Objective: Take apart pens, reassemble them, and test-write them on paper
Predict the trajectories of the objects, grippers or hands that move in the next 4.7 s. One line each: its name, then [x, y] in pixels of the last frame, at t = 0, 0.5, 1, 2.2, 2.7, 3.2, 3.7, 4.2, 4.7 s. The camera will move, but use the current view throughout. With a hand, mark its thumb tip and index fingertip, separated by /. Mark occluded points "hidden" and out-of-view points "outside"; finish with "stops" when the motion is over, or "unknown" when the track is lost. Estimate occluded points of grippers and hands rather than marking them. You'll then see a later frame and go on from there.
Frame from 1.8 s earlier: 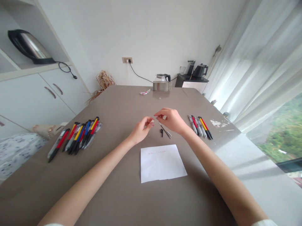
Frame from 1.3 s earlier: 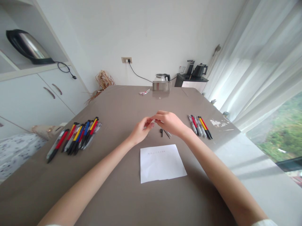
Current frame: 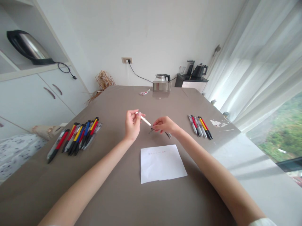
white pen barrel: [144, 119] [143, 118] [145, 118] [153, 125] stops
black pen clip cap: [151, 130] [150, 123] [150, 123] hidden hidden hidden hidden hidden hidden
thin ink refill: [168, 135] [168, 135] [168, 135] [168, 135] [165, 132] [169, 118] [163, 109] [168, 102] [164, 104]
left hand: [141, 114]/[139, 113] [139, 113]/[137, 112] [142, 115]/[139, 113] [155, 130]/[154, 117] [156, 131]/[154, 116] [156, 131]/[158, 123] stops
right hand: [153, 128]/[154, 127] [154, 124]/[152, 124] [154, 124]/[151, 124] [165, 126]/[167, 127] [165, 132]/[165, 130] [166, 122]/[164, 123] [163, 113]/[157, 111] [162, 114]/[160, 110] [157, 116]/[153, 116]

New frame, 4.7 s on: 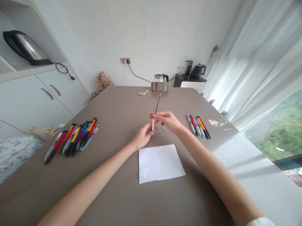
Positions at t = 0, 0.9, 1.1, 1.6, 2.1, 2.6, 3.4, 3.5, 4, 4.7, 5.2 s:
thin ink refill: [158, 105] [153, 113] [153, 113] [156, 114] [160, 116] stops
small metal spring: [164, 130] [164, 130] [163, 130] [162, 118] [166, 107] [165, 109] [165, 110] [165, 110] [167, 110] [163, 112] [162, 112]
black pen grip tip: [173, 128] [173, 128] [173, 128] [173, 128] [173, 128] [173, 128] [173, 128] [173, 128] [173, 128] [173, 128] [169, 120]
right hand: [155, 116]/[151, 116] [166, 130]/[165, 128] [165, 129]/[164, 128] [163, 116]/[161, 118] [172, 105]/[166, 107] [172, 105]/[166, 107] [172, 107]/[165, 109] [172, 107]/[165, 108] [174, 107]/[166, 109] [171, 117]/[171, 113] [173, 120]/[169, 119]

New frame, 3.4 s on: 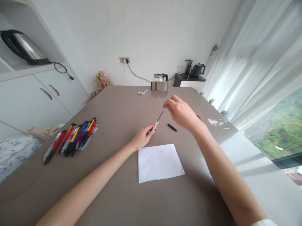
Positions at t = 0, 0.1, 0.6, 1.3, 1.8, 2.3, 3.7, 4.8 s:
black pen grip tip: [172, 127] [172, 127] [172, 127] [172, 127] [169, 119] [168, 102] [160, 117] [153, 116]
right hand: [171, 106]/[164, 108] [171, 106]/[164, 107] [173, 107]/[165, 108] [170, 116]/[171, 113] [172, 120]/[168, 119] [173, 98]/[173, 101] [161, 111]/[161, 114] [156, 111]/[152, 112]

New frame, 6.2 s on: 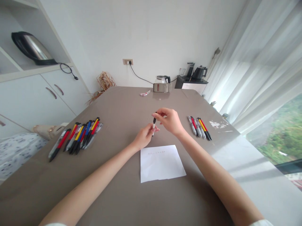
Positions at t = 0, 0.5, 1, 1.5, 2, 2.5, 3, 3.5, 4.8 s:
right hand: [155, 114]/[156, 118] [155, 115]/[153, 114] [152, 117]/[153, 115] [156, 113]/[152, 118] [152, 116]/[157, 121] [155, 114]/[150, 113] [153, 115]/[149, 114] stops

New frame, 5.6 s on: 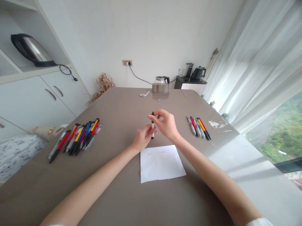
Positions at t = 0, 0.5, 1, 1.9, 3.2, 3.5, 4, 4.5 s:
white pen barrel: [153, 127] [162, 120] [161, 124] [188, 139] [185, 138] stops
black pen clip cap: [152, 137] [158, 128] [159, 133] [200, 139] [194, 132] stops
black pen grip tip: [153, 117] [169, 107] [164, 108] [172, 139] [173, 145] stops
left hand: [155, 130]/[156, 129] [161, 140]/[158, 121] [160, 138]/[160, 126] [190, 204]/[181, 162] [190, 209]/[180, 164] stops
right hand: [151, 116]/[152, 116] [169, 106]/[165, 100] [165, 109]/[159, 107] [166, 136]/[169, 140] [169, 145]/[173, 148] stops

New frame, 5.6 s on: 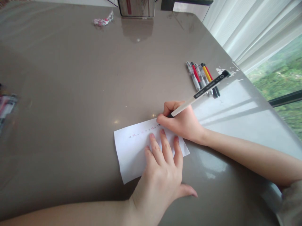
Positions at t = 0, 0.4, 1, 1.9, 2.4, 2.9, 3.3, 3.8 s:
white pen barrel: [190, 100] [191, 100] [192, 99] [189, 100] [197, 120] [174, 104] [175, 104] [177, 102]
black pen clip cap: [212, 84] [210, 83] [212, 83] [208, 79] [222, 143] [166, 117] stops
black pen grip tip: [169, 116] [169, 116] [170, 116] [170, 117] [172, 97] [194, 73] [188, 75] [195, 68]
right hand: [163, 116]/[171, 121] [163, 117]/[172, 121] [164, 117]/[173, 120] [164, 117]/[174, 120] [166, 97]/[168, 93] [194, 83]/[209, 52] [189, 88]/[189, 67] [199, 76]/[196, 60]

